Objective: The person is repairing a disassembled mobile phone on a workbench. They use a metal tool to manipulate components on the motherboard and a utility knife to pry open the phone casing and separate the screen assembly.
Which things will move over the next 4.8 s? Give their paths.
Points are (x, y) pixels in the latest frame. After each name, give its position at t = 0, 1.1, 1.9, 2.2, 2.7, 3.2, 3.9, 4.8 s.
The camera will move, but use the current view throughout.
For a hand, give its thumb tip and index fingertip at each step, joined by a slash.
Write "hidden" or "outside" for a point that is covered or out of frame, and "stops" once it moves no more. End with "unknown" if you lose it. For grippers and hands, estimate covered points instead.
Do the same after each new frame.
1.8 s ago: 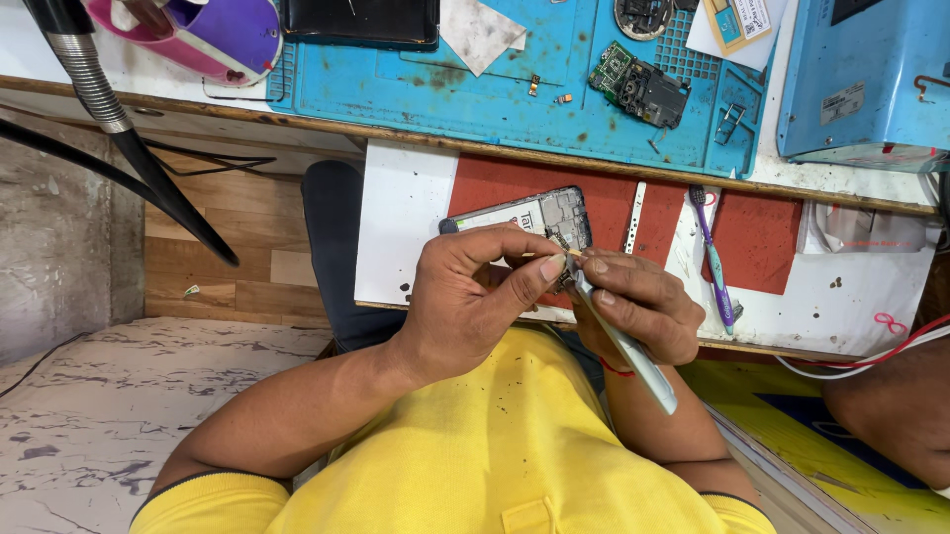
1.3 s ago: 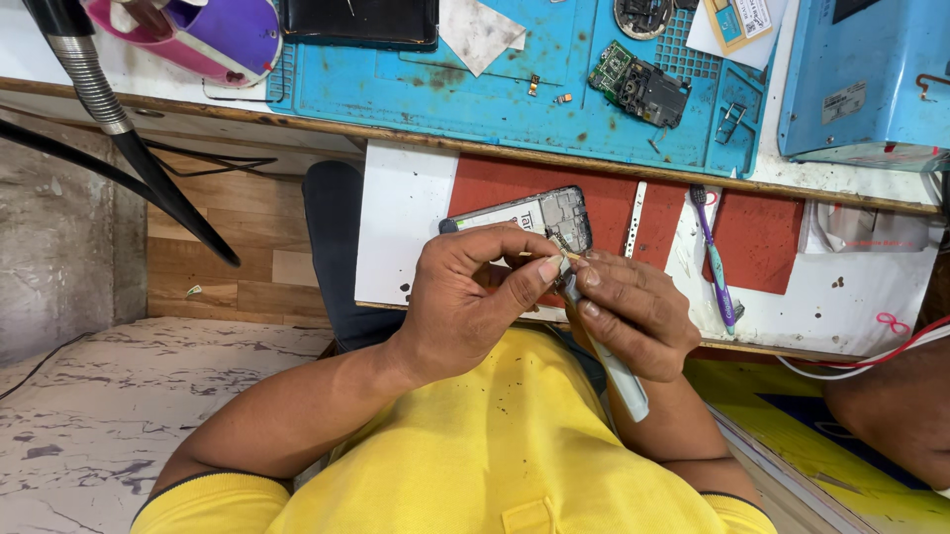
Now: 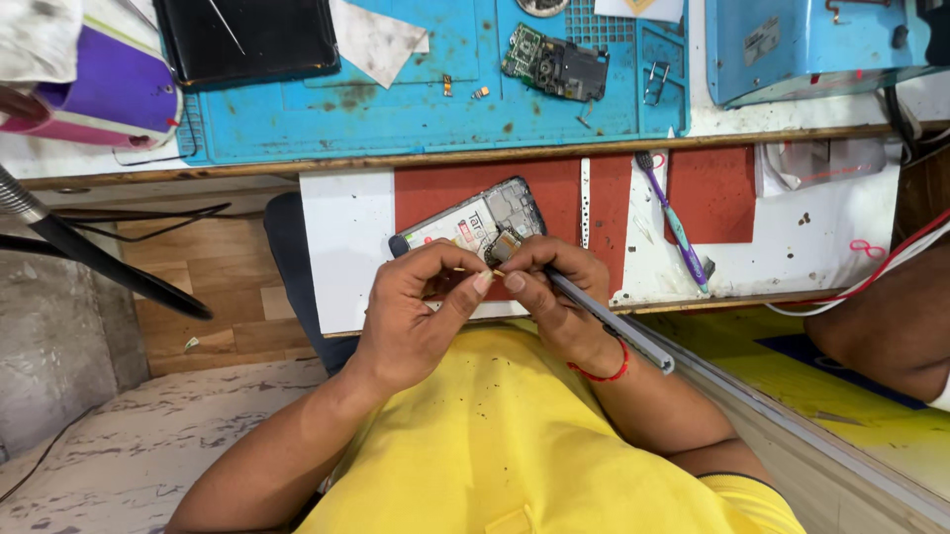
grey utility knife: (601, 314) (621, 271) (620, 298) (626, 304) (605, 301) (630, 277) (676, 271) (664, 260)
tiny orange flex cable: (496, 273) (500, 271) (498, 262) (493, 262) (474, 242) (454, 221) (512, 225) (518, 213)
left hand: (483, 280)/(485, 278) (479, 279)/(489, 278) (483, 278)/(490, 265) (481, 277)/(484, 267) (460, 256)/(471, 260) (444, 235)/(454, 238) (483, 230)/(492, 220) (482, 225)/(495, 217)
right hand: (514, 277)/(512, 269) (535, 277)/(548, 256) (517, 264)/(545, 240) (507, 261)/(530, 239) (548, 266)/(542, 222) (623, 262)/(536, 219) (547, 239)/(578, 210) (558, 228)/(590, 205)

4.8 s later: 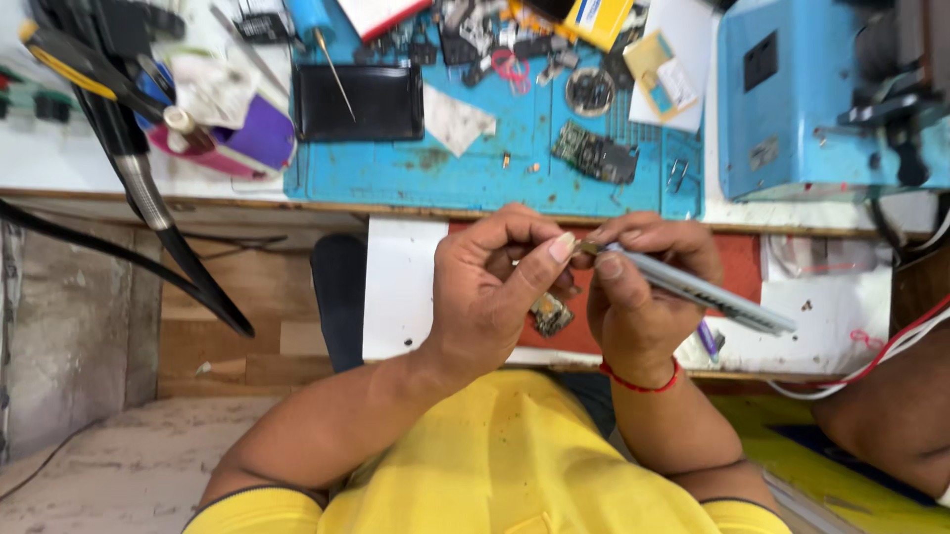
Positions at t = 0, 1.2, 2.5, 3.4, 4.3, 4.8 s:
grey utility knife: (695, 291) (690, 301) (685, 309) (681, 310) (677, 297) (702, 330)
right hand: (610, 260)/(636, 245) (599, 268)/(629, 253) (597, 272)/(629, 257) (594, 273)/(623, 258) (595, 271)/(622, 252) (620, 274)/(646, 262)

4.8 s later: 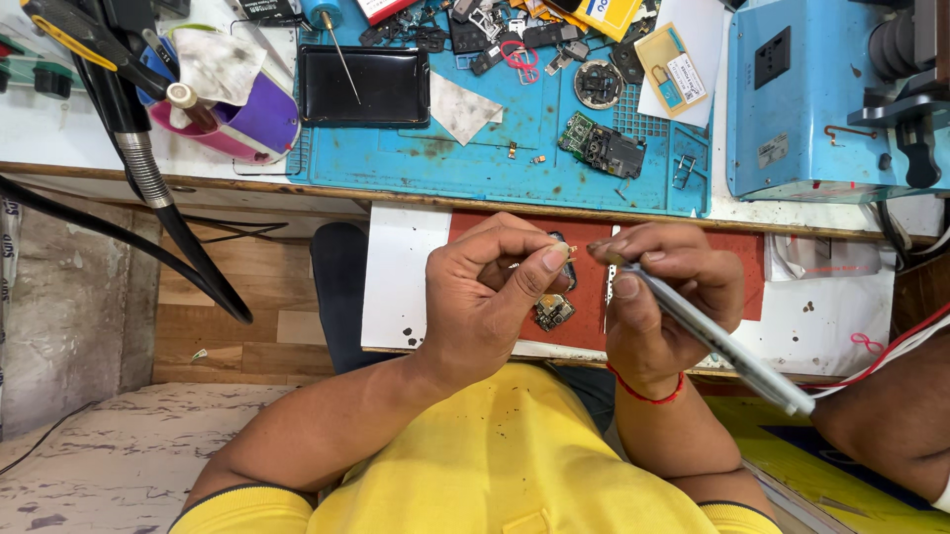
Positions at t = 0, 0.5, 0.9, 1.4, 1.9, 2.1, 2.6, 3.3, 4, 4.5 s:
grey utility knife: (710, 334) (687, 316) (682, 314) (679, 304) (628, 397) (631, 397) (624, 399) (633, 391) (608, 386) (603, 393)
tiny orange flex cable: (572, 249) (576, 251) (574, 253) (575, 256) (573, 254) (578, 260) (581, 265) (583, 276) (580, 276) (575, 276)
left hand: (551, 256)/(561, 255) (551, 260)/(563, 253) (550, 261)/(563, 254) (554, 262)/(566, 258) (553, 264)/(562, 256) (561, 272)/(567, 259) (568, 283)/(573, 262) (569, 287)/(572, 268) (565, 289)/(574, 275) (555, 283)/(564, 267)
right hand: (627, 274)/(654, 262) (604, 274)/(637, 260) (603, 274)/(638, 262) (603, 274)/(636, 258) (578, 277)/(599, 270) (582, 261)/(599, 256) (583, 267)/(599, 259) (588, 271)/(599, 264) (581, 268)/(595, 274) (564, 276)/(590, 278)

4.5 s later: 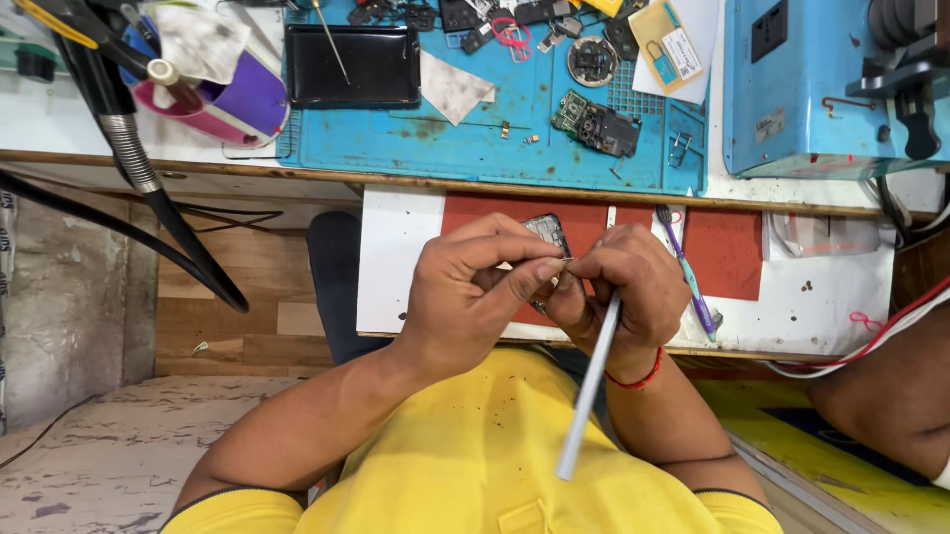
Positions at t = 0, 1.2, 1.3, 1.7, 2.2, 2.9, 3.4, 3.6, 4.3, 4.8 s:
grey utility knife: (592, 378) (641, 276) (655, 291) stops
tiny orange flex cable: (566, 263) (533, 269) (543, 278) (544, 297) (530, 271) (519, 241) stops
opened phone body with battery: (543, 233) (543, 233) (543, 233) (543, 233) (543, 233) (513, 270) stops
left hand: (545, 270)/(555, 254) (519, 282)/(522, 282) (526, 297)/(538, 294) (527, 304)/(565, 320) (532, 281)/(523, 265) (518, 242)/(509, 240) stops
right hand: (554, 262)/(581, 264) (616, 293)/(636, 254) (566, 307)/(583, 252) (555, 288)/(560, 264) (553, 272)/(567, 248) (565, 254)/(559, 232) (566, 259)/(560, 237) (562, 262)/(557, 247) (549, 277)/(535, 253) (549, 274)/(534, 248)

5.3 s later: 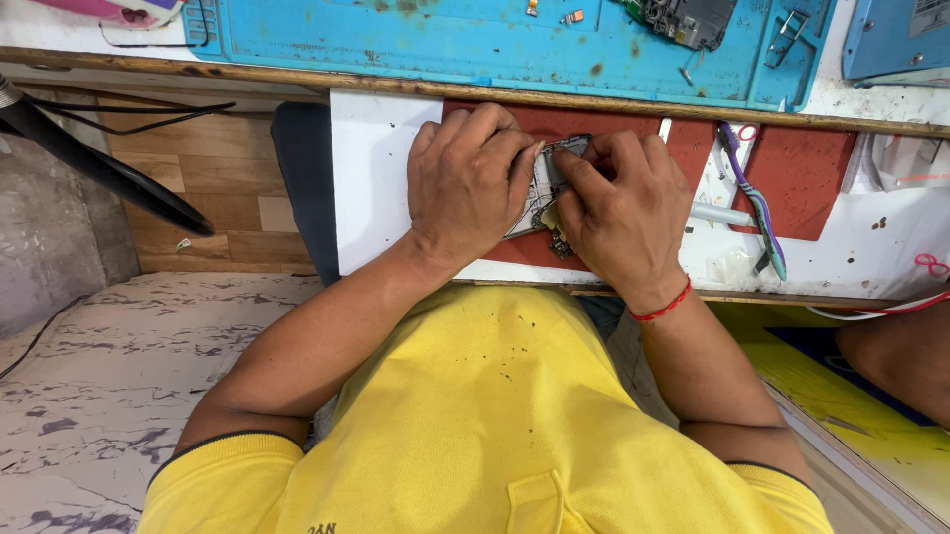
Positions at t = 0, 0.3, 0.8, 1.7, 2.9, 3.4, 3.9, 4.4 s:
opened phone body with battery: (531, 187) (529, 188) (533, 189) (527, 191) (530, 209) (528, 201) stops
left hand: (539, 147)/(523, 150) (537, 147)/(520, 151) (538, 147)/(522, 153) (535, 149)/(519, 151) (536, 166)/(525, 156) (538, 168)/(531, 131) (542, 167)/(538, 148) (540, 161)/(537, 152)
right hand: (574, 186)/(559, 158) (575, 189)/(561, 165) (575, 178)/(569, 165) (569, 179)/(561, 161) (606, 163)/(602, 154) (584, 150)/(587, 135) (588, 179)/(583, 172) (587, 192)/(564, 174)

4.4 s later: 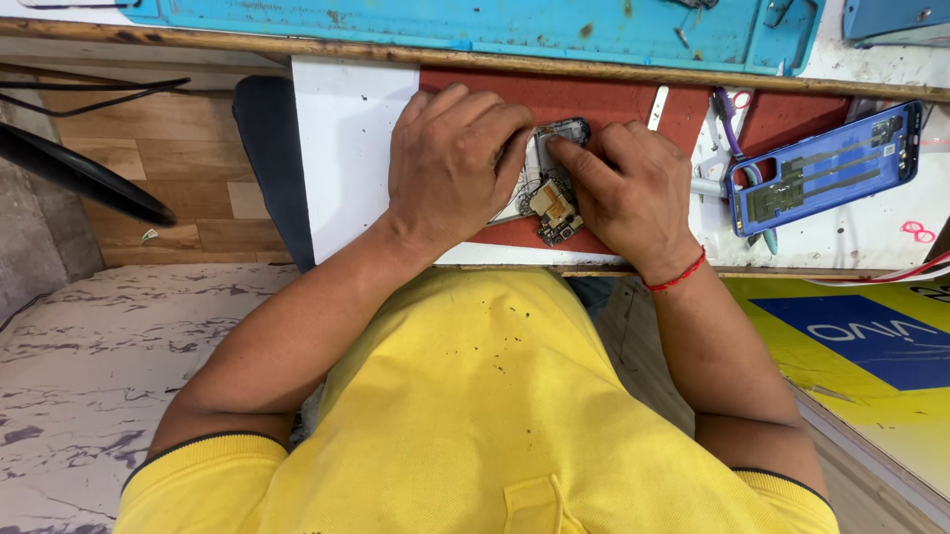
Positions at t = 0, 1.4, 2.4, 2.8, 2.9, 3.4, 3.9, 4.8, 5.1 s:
right hand: (578, 164)/(554, 145) (566, 165)/(558, 146) (558, 155)/(552, 139) (581, 151)/(574, 138) (569, 159)/(563, 146) (564, 158)/(557, 143) (562, 154)/(556, 142) (591, 148)/(582, 135) (575, 135)/(577, 122)

